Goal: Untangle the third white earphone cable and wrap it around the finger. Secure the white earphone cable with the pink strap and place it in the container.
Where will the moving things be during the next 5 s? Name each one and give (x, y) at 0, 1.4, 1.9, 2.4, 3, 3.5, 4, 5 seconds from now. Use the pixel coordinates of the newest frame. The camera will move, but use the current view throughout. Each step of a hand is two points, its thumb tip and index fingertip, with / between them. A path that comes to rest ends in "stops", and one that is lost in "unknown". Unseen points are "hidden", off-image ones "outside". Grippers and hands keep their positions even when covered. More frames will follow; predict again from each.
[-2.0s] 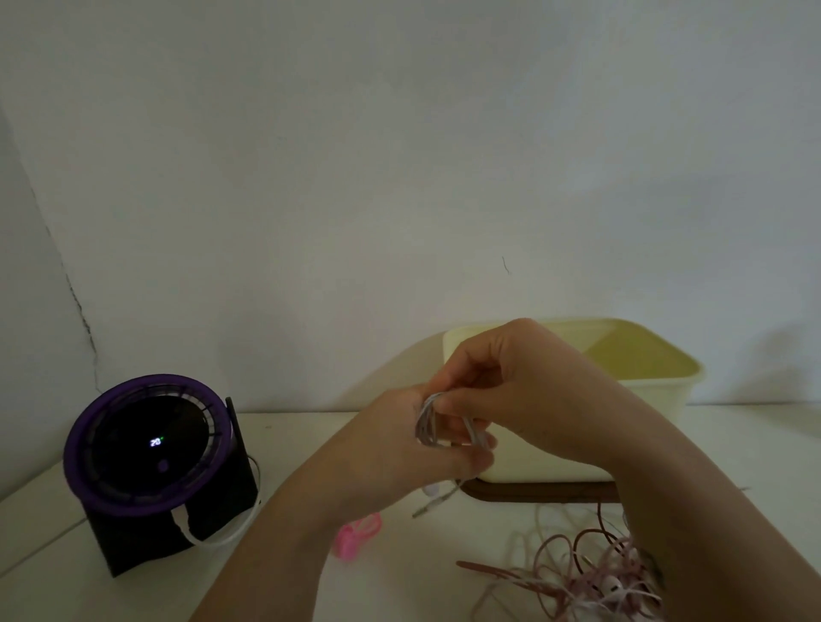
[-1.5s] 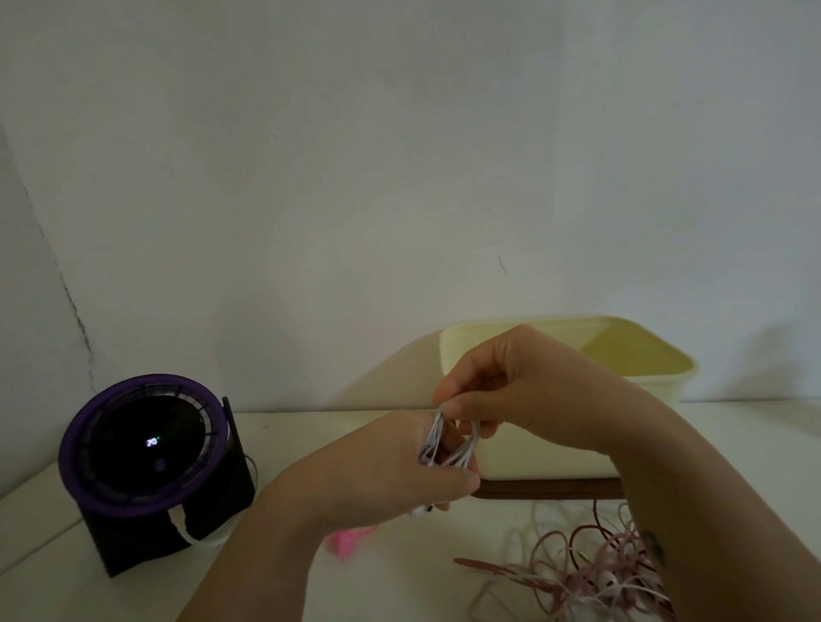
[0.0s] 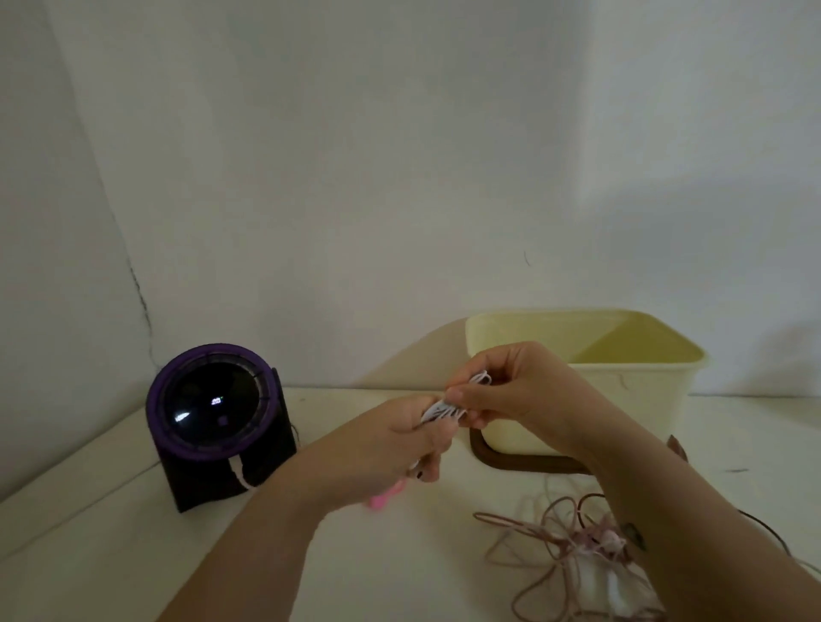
white wired earphones: (449, 405) (345, 460) (348, 460) (348, 459) (393, 346) (475, 315) (491, 372) (498, 388)
pink strap with round ends: hidden hidden hidden (377, 492) (433, 356) (506, 309) (516, 383) (530, 398)
bunch of pink straps: (384, 498) (362, 486) (363, 490) (361, 489) (366, 471) (372, 449) stops
left hand: (465, 420)/(463, 439) (343, 471)/(367, 486) (348, 470)/(365, 492) (346, 473)/(367, 489) (399, 350)/(432, 372) (478, 323)/(499, 350) (495, 378)/(490, 408) (502, 368)/(508, 405)
right hand: (444, 400)/(446, 399) (372, 498)/(376, 497) (374, 498)/(374, 495) (382, 492)/(374, 489) (436, 365)/(436, 367) (530, 329)/(533, 327) (527, 376)/(515, 370) (491, 356)/(473, 342)

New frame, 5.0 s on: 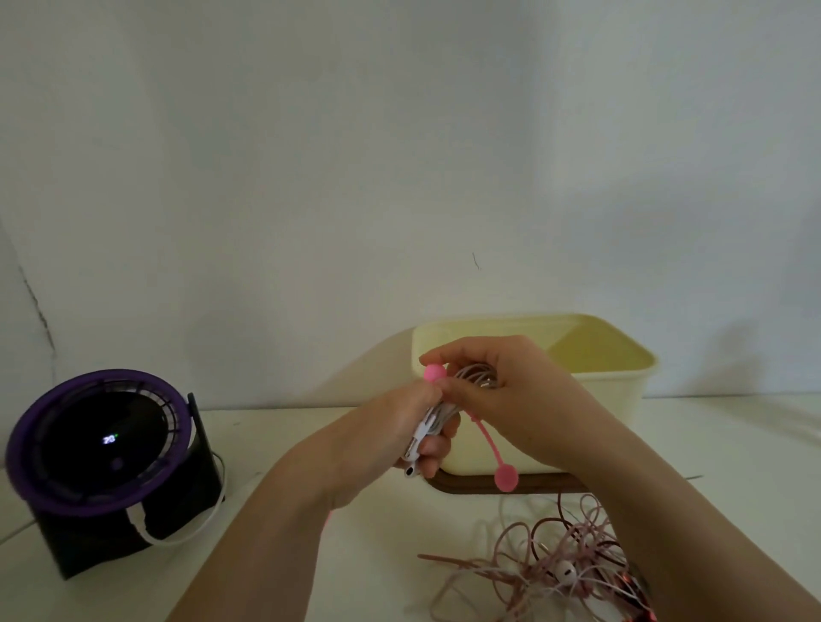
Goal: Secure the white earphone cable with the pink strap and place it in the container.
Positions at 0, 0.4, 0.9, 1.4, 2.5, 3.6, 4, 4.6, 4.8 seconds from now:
white wired earphones: (439, 410) (455, 349) (455, 345) (513, 438) (438, 344) (427, 340) (436, 335) (474, 369) (476, 380)
pink strap with round ends: (475, 421) (447, 394) (442, 373) (504, 398) (440, 346) (442, 335) (457, 328) (487, 394) (482, 412)
left hand: (444, 386)/(449, 431) (427, 347)/(432, 394) (421, 329)/(438, 389) (504, 395)/(465, 453) (443, 342)/(433, 379) (430, 323)/(451, 326) (443, 322)/(469, 321) (483, 372)/(484, 363) (490, 386)/(476, 370)
right hand: (430, 374)/(411, 359) (439, 350)/(442, 344) (420, 415)/(409, 414) (480, 403)/(496, 412) (461, 358)/(449, 355) (447, 347)/(450, 355) (447, 330)/(454, 320) (460, 348)/(458, 345) (472, 361)/(471, 369)

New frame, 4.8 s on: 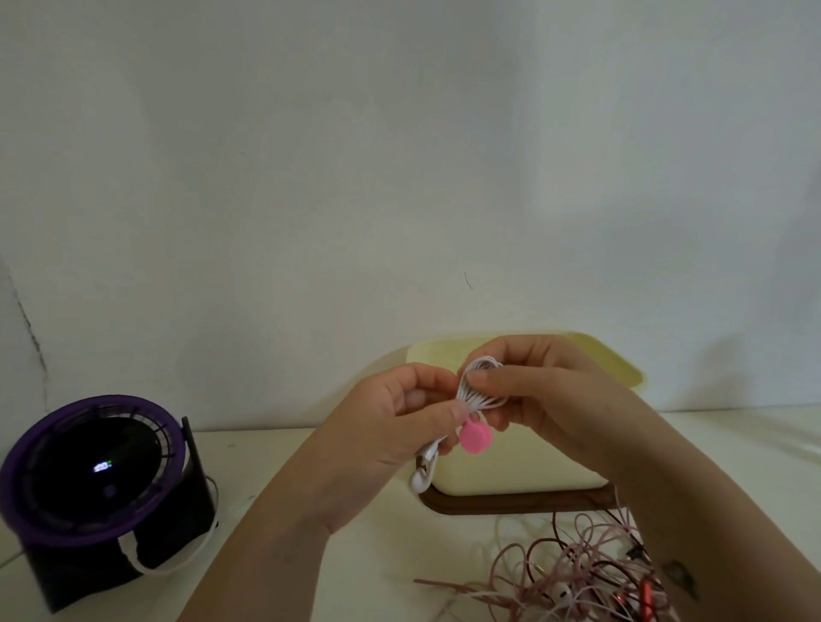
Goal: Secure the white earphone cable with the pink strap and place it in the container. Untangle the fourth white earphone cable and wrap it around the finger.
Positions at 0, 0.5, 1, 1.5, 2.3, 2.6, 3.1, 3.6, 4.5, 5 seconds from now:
white wired earphones: (468, 403) (504, 341) hidden hidden hidden hidden hidden hidden hidden hidden
pink strap with round ends: (475, 435) (509, 337) hidden hidden hidden hidden hidden hidden hidden hidden
white wired earphones with inline remote: hidden hidden hidden outside (544, 495) (526, 400) (546, 250) (601, 119) (490, 228) (485, 244)
tangle of pink and dark red earphones: (584, 578) (584, 578) (584, 578) outside outside outside (670, 614) (621, 609) stops
left hand: (482, 409)/(469, 393) (464, 437)/(451, 373) (472, 439)/(478, 393) (503, 580)/(521, 597) (440, 517)/(462, 483) (563, 477)/(525, 402) (498, 133)/(538, 168) outside/(518, 37) (379, 113)/(381, 206) (449, 117)/(466, 228)
right hand: (464, 384)/(463, 392) (519, 331)/(522, 325) (527, 386)/(509, 377) outside/(565, 614) (556, 530)/(532, 410) (557, 416)/(517, 309) (668, 265)/(670, 262) (629, 220)/(603, 231) (742, 192)/(684, 256) (683, 284)/(643, 325)

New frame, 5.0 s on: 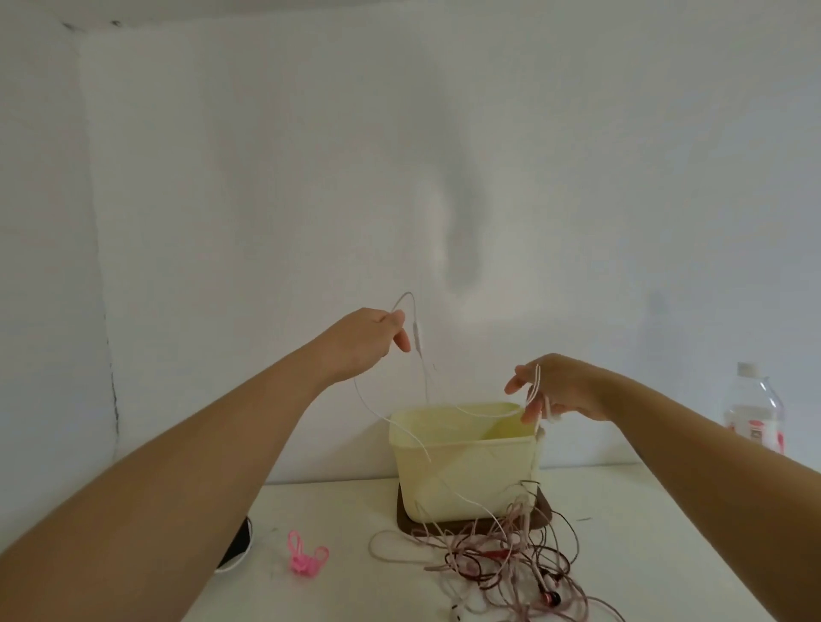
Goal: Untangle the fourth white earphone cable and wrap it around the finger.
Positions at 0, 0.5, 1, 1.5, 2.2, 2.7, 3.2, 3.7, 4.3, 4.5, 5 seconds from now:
white wired earphones with inline remote: (421, 353) (424, 341) (402, 328) (430, 329) (420, 334) (421, 385) (416, 405) (318, 476) (310, 609) (308, 597) outside
left hand: (399, 306)/(407, 349) (384, 283)/(399, 320) (381, 263)/(403, 289) (376, 233)/(381, 249) (342, 313)/(336, 326) (374, 370)/(355, 392) (361, 370)/(374, 386) (294, 403)/(308, 415) (353, 536)/(370, 583) (329, 515)/(352, 549) (353, 578)/(375, 577)
right hand: (525, 371)/(509, 392) (520, 368)/(500, 390) (476, 416)/(463, 398) (460, 451)/(470, 472) (518, 282)/(498, 295) (486, 395)/(486, 416) (460, 398)/(455, 417) (322, 435)/(312, 467) (299, 609)/outside (318, 555)/(314, 587) (393, 571)/(394, 557)

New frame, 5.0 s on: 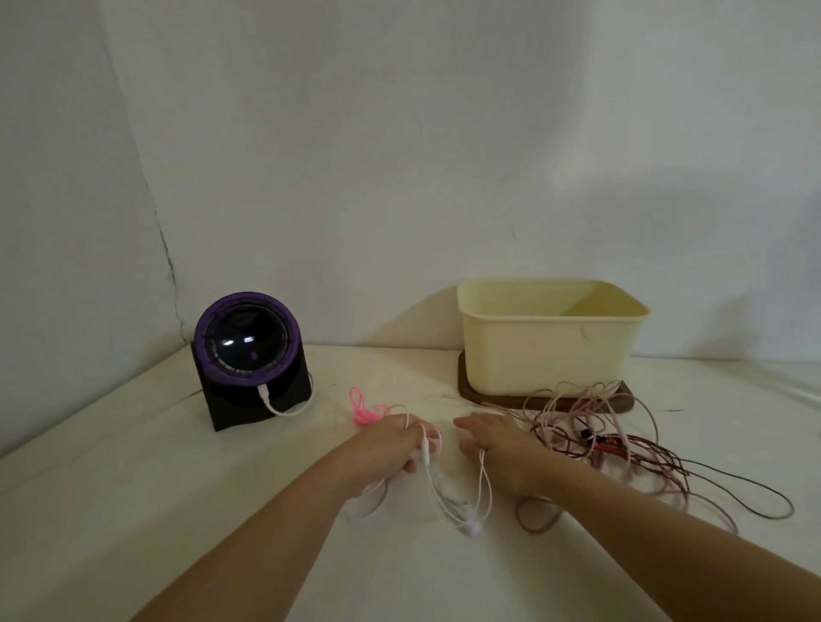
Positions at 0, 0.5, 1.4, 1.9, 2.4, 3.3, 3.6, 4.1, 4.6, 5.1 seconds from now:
white wired earphones with inline remote: (436, 485) (467, 439) (496, 233) (464, 315) (487, 226) (445, 287) (456, 282) (441, 318) (404, 310) (430, 344)
left hand: (419, 437)/(442, 439) (423, 385)/(446, 375) (477, 264)/(492, 307) (431, 234)/(453, 238) (489, 198)/(502, 234) (431, 196)/(449, 220) (453, 243)/(460, 268) (451, 291)/(470, 307) (389, 276)/(414, 270) (430, 318)/(454, 332)
right hand: (458, 435)/(456, 422) (536, 433)/(534, 454) (486, 214)/(483, 232) (511, 341)/(521, 367) (497, 216)/(483, 234) (530, 373)/(519, 368) (462, 252)/(445, 243) (462, 261)/(455, 278) (417, 328)/(415, 355) (439, 292)/(447, 322)

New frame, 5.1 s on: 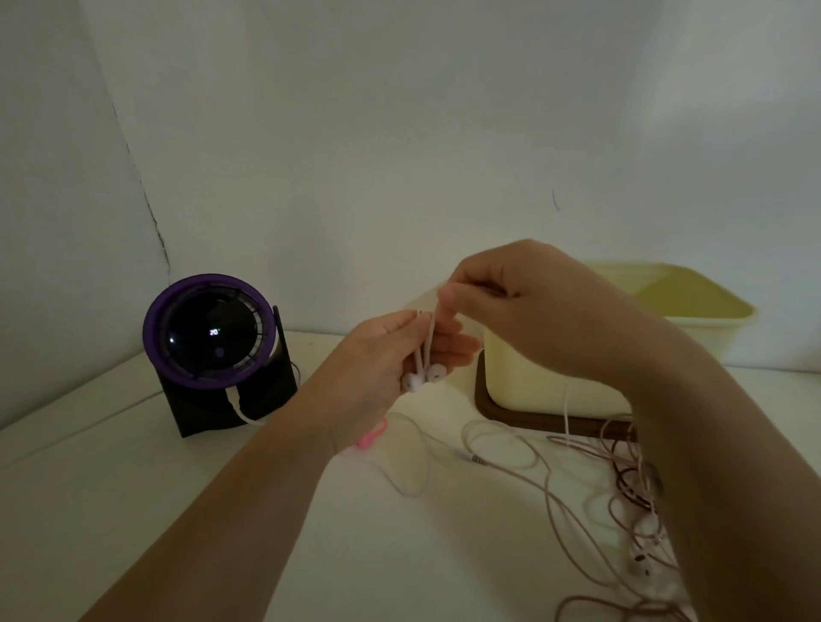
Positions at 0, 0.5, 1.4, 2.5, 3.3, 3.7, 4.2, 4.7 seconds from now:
white wired earphones with inline remote: (425, 355) (445, 354) (409, 341) (392, 311) (405, 346) (369, 268) (395, 326) (397, 297)
left hand: (430, 316)/(462, 337) (454, 320)/(488, 342) (410, 296)/(448, 311) (373, 266)/(421, 262) (416, 301)/(441, 339) (343, 215)/(395, 202) (403, 279)/(442, 321) (382, 232)/(443, 245)
right hand: (435, 283)/(446, 326) (440, 277)/(454, 313) (419, 342)/(430, 381) (411, 342)/(410, 373) (439, 264)/(446, 284) (401, 295)/(403, 333) (419, 268)/(414, 309) (426, 279)/(444, 326)

